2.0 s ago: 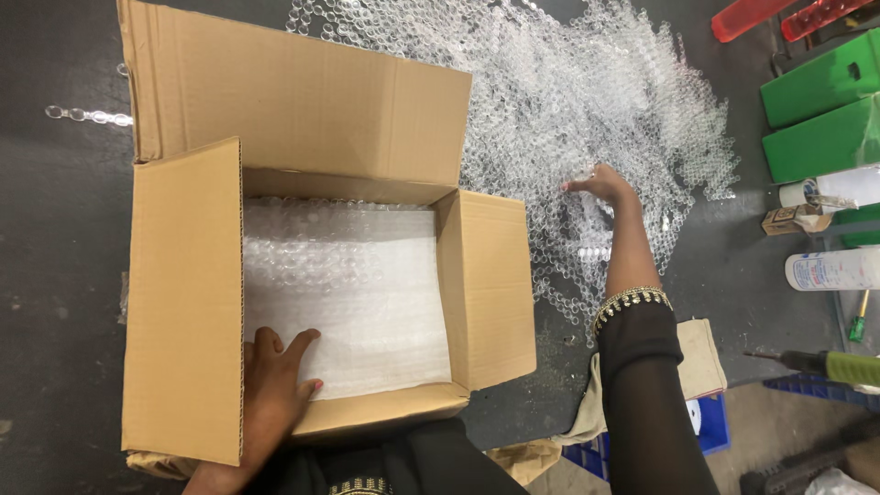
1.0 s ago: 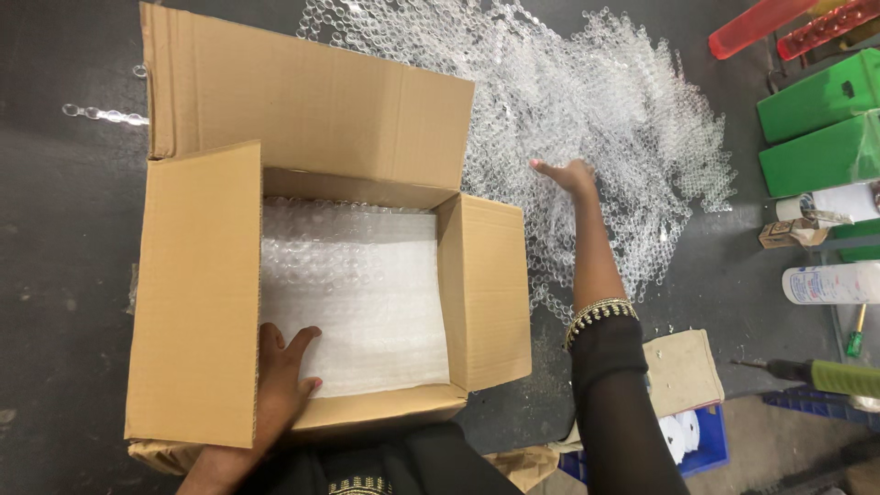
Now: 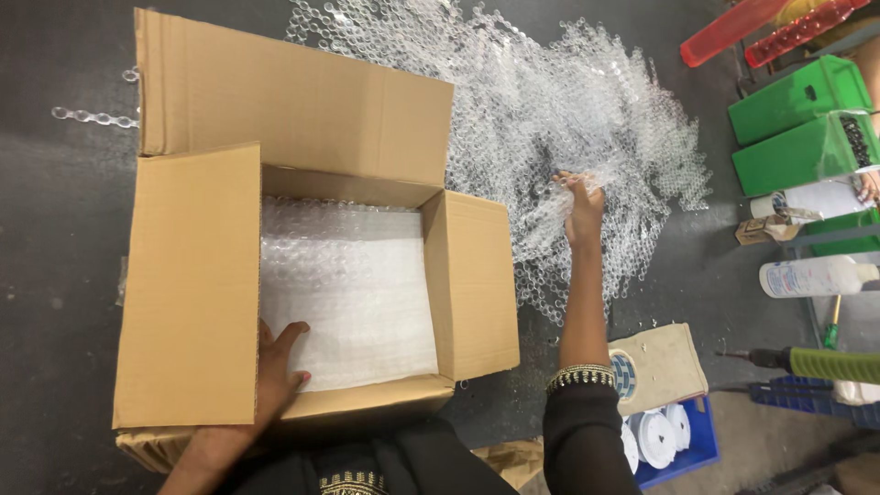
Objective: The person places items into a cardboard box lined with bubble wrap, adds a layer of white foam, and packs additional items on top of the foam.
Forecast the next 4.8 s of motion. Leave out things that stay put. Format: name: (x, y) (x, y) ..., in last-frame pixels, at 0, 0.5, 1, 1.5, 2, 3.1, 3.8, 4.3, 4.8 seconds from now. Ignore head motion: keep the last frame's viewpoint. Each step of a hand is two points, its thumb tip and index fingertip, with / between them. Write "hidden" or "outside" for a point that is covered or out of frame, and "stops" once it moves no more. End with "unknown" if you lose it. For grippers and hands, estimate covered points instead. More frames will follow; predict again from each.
bunch of clear plastic ring strips: (568, 195) (571, 211) (579, 209) (560, 219) (573, 225) (577, 218) (546, 220) (545, 223) (542, 226)
right hand: (570, 182)/(572, 172) (555, 200)/(570, 193) (569, 195)/(596, 191) (551, 203)/(573, 200) (570, 239)/(567, 232) (564, 199)/(568, 191) (539, 205)/(550, 200) stops

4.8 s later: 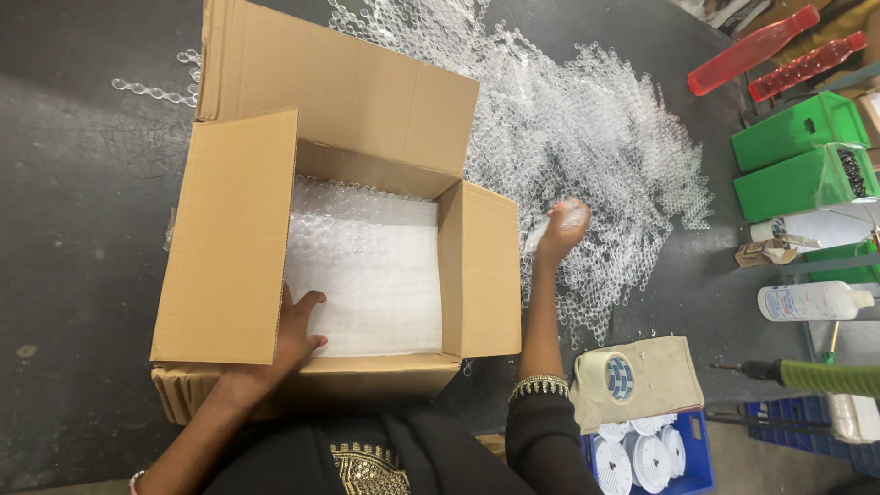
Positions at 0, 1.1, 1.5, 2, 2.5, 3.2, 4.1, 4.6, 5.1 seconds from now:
open cardboard box: (356, 257) (356, 257) (356, 257) (356, 257) (356, 257) (356, 257) (357, 257) (337, 260) (348, 255)
bunch of clear plastic ring strips: (558, 224) (593, 228) (566, 235) (587, 245) (560, 253) (605, 231) (289, 315) (271, 323) (286, 320)
left hand: (324, 341)/(319, 292) (323, 341)/(318, 290) (324, 340)/(317, 294) (323, 338)/(315, 294) (322, 337)/(314, 294) (318, 316)/(298, 286) (271, 346)/(265, 353) (196, 319)/(181, 272) (249, 290)/(233, 258)
right hand: (561, 203)/(571, 200) (597, 204)/(621, 209) (557, 217)/(575, 220) (591, 226)/(605, 230) (555, 237)/(568, 238) (617, 207)/(617, 212) (266, 287)/(257, 294) (251, 291)/(240, 301) (288, 288)/(283, 286)

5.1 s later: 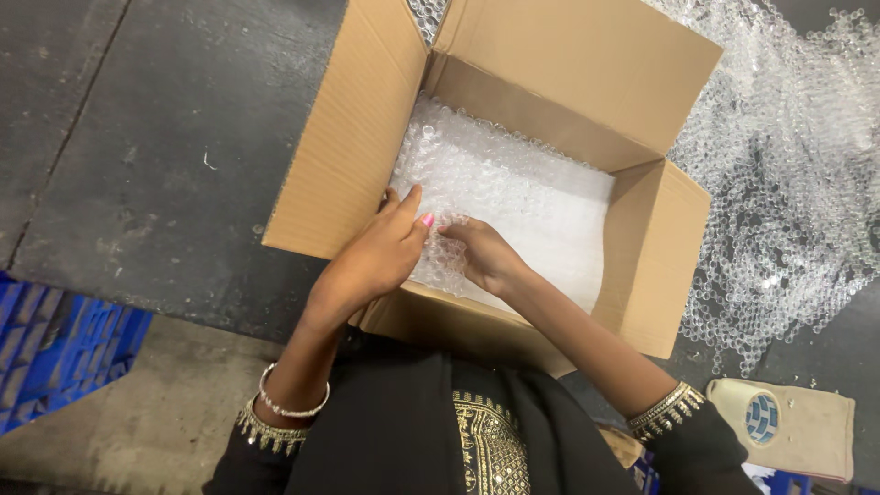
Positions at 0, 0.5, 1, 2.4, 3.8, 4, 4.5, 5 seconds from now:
left hand: (425, 218)/(412, 187) (421, 229)/(413, 215) (412, 241)/(425, 209) (404, 246)/(404, 247) (397, 166)/(409, 177) stops
right hand: (442, 227)/(436, 224) (468, 263)/(456, 259) (470, 270)/(477, 275) (459, 262)/(480, 247) (385, 255)/(377, 242) (389, 248)/(384, 243) (414, 251)/(398, 237) (442, 256)/(410, 239)

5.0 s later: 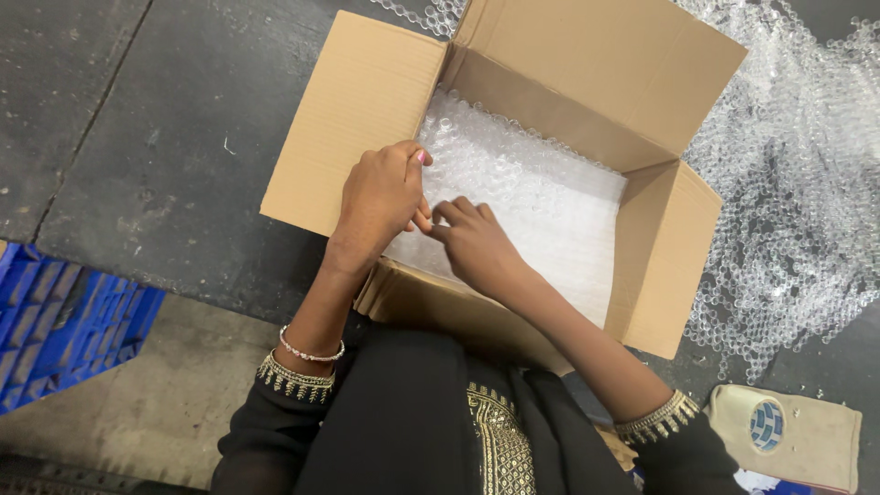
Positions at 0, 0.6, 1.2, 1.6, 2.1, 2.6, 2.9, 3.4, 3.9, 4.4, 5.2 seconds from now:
left hand: (420, 154)/(432, 164) (436, 219)/(437, 208) (453, 236)/(454, 225) (460, 232)/(468, 212) (460, 188)/(460, 163) (440, 221)/(458, 205) (440, 222)/(462, 204) stops
right hand: (457, 245)/(426, 227) (463, 226)/(459, 211) (508, 179)/(455, 143) (517, 187)/(473, 144) (491, 252)/(487, 247) (484, 225)/(474, 215) (487, 204)/(478, 192) (484, 186)/(491, 157) (477, 200)/(482, 183) (481, 202)/(472, 193) (498, 212)/(499, 209)

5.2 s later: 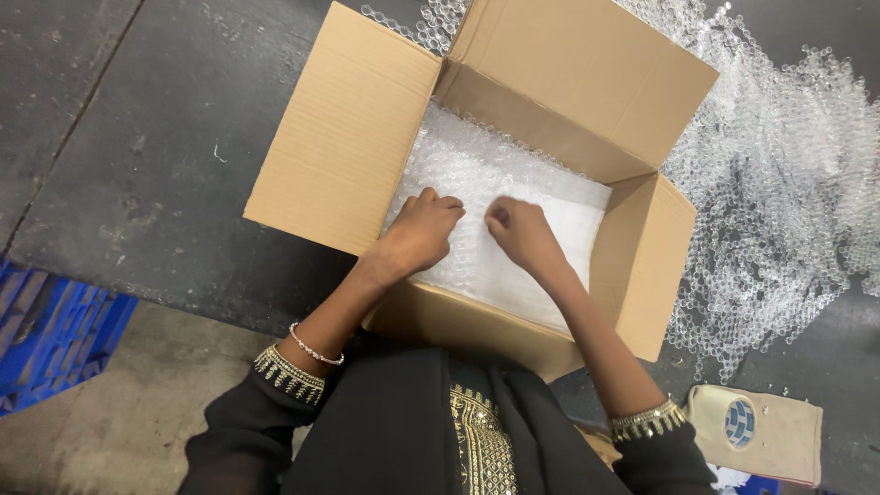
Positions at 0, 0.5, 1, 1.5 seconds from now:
left hand: (433, 232)/(457, 216) (450, 237)/(456, 229) (452, 237)/(469, 225) (449, 241)/(477, 222)
right hand: (487, 223)/(488, 220) (479, 261)/(483, 261) (470, 266)/(476, 274) (481, 278)/(485, 283)

